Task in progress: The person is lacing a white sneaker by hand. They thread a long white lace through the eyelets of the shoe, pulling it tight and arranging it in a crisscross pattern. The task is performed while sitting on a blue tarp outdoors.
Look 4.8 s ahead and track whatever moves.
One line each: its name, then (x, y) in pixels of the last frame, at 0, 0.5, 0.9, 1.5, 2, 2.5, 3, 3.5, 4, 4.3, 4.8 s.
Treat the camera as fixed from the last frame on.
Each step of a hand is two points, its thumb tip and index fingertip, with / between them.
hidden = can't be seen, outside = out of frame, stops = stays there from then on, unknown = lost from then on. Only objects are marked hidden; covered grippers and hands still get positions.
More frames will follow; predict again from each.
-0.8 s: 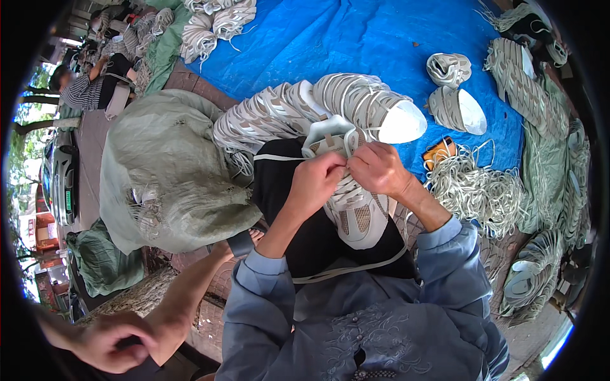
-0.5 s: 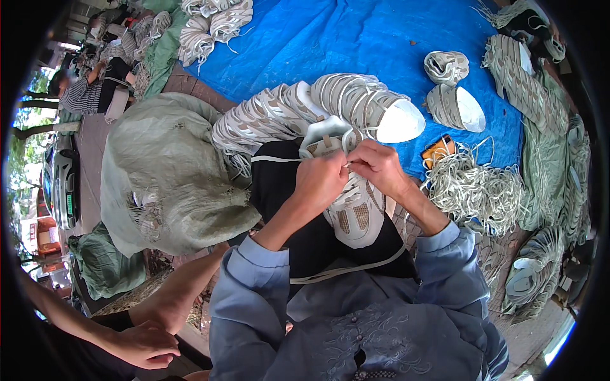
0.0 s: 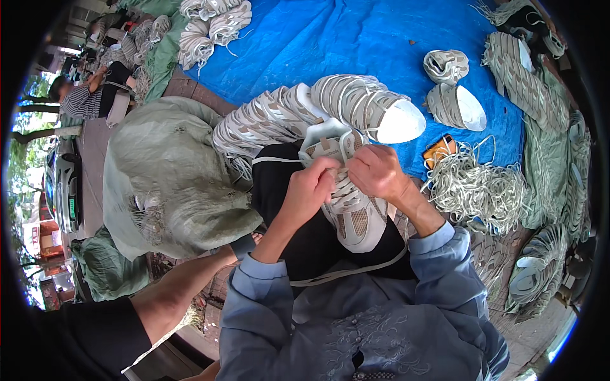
left hand: (329, 174)/(337, 166) (342, 172)/(342, 172) (333, 171)/(335, 166) (317, 162)/(310, 163) (298, 179)/(295, 171) (319, 189)/(324, 180) (327, 188)/(326, 187) (309, 184)/(310, 186) (322, 194)/(327, 184) (323, 195)/(327, 187) (301, 176)/(307, 168)
right hand: (354, 168)/(356, 166) (358, 177)/(353, 167) (358, 183)/(358, 176) (360, 180)/(359, 175) (362, 162)/(362, 159) (356, 167)/(360, 160) (357, 176)/(356, 172) (352, 171)/(352, 166) (349, 189)/(347, 184) (358, 181)/(354, 174) (375, 159)/(368, 146)

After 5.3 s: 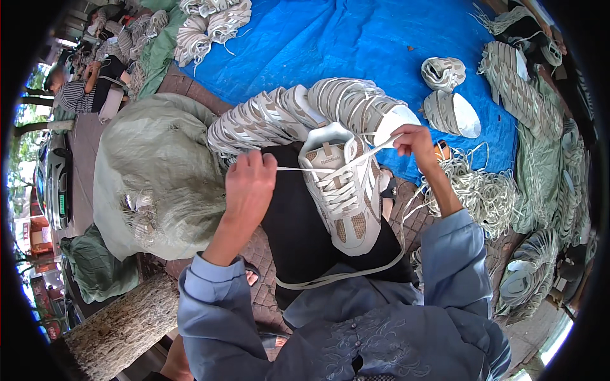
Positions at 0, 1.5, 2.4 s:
left hand: (268, 168)/(268, 160) (253, 168)/(253, 159) (134, 175)/(136, 171)
right hand: (397, 140)/(391, 137) (493, 90)/(491, 81) (529, 102)/(523, 95)

